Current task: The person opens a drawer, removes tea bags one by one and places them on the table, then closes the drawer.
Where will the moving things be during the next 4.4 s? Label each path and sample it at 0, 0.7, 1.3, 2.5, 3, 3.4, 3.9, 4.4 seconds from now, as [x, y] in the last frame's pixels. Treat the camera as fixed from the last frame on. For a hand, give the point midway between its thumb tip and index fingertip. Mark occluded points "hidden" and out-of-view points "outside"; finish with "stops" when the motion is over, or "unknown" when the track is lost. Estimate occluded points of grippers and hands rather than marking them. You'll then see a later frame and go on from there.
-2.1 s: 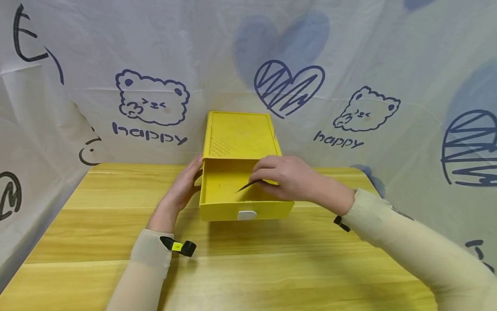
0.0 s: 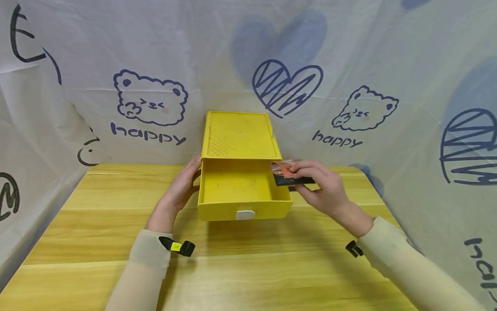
black tea bag with salmon-red label: [290, 173] [304, 171] [316, 171] [319, 179] [317, 181] [316, 184] [313, 183] [312, 184]
right hand: [291, 177] [307, 173] [316, 171] [318, 180] [316, 180] [312, 183] stops

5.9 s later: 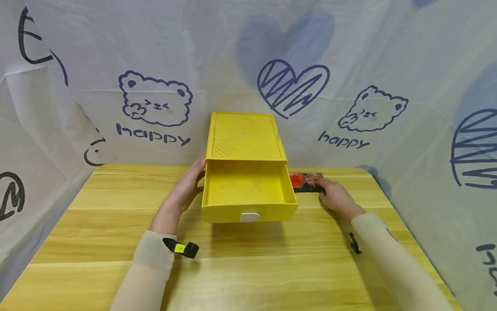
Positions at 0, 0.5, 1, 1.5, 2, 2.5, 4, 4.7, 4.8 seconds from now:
right hand: [312, 184] [316, 180] [317, 170] [310, 170] [302, 177] [291, 189] [238, 228] [241, 220] [241, 220]

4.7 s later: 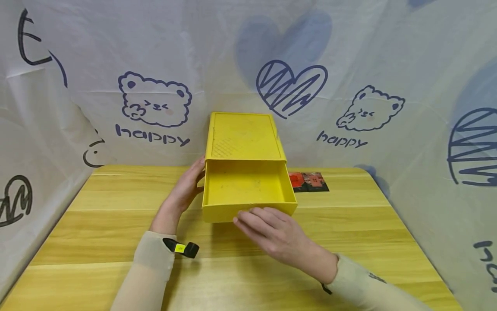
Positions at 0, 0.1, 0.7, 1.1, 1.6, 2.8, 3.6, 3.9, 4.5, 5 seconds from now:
yellow drawer with white handle: [249, 196] [249, 196] [249, 195] [248, 193] [248, 189] [246, 178] [245, 174] stops
right hand: [241, 220] [241, 219] [241, 216] [240, 212] [240, 206] [239, 186] [237, 177] [238, 174] [238, 179] [238, 189]

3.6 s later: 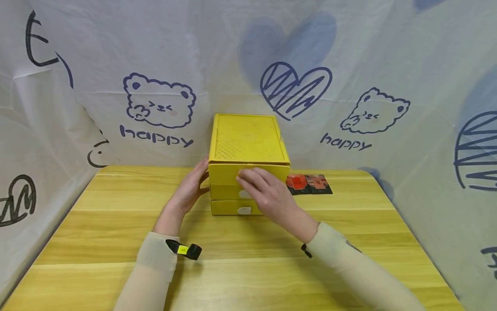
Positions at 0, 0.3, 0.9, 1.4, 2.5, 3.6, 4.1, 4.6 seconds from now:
right hand: [240, 179] [241, 176] [241, 180] [241, 191] [240, 192] [241, 195] [241, 200] [243, 207]

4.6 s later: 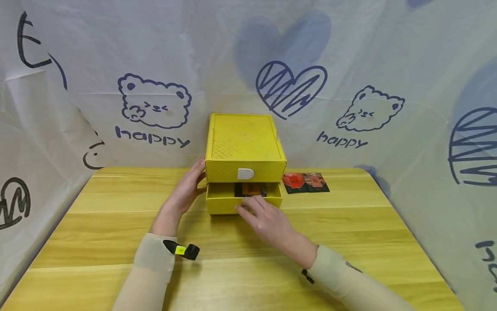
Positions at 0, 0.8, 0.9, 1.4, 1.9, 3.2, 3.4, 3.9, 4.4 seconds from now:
yellow drawer with white handle: [244, 201] [244, 206] [244, 207] [245, 211] stops
black tea bag with orange label: [250, 190] [250, 190] [250, 190] [250, 190] [250, 190] [250, 190] [250, 190] [250, 190] [249, 210]
right hand: [240, 206] [240, 216] [240, 217] [240, 223] [241, 230] [248, 204] [249, 203] [250, 208] [247, 210]

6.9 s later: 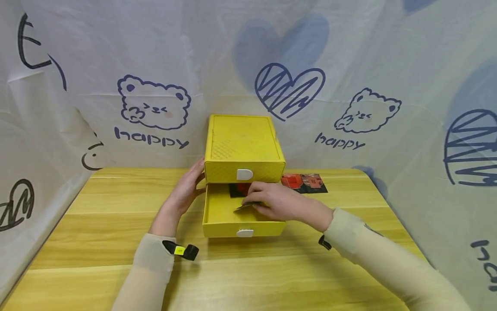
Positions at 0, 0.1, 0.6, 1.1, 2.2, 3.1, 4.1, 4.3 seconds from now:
black tea bag with orange label: [248, 206] [248, 205] [249, 201] [250, 201] [263, 200] [283, 197] [302, 190] [305, 189]
right hand: [247, 204] [247, 204] [250, 201] [256, 201] [266, 204] [284, 201] [305, 191] [305, 189]

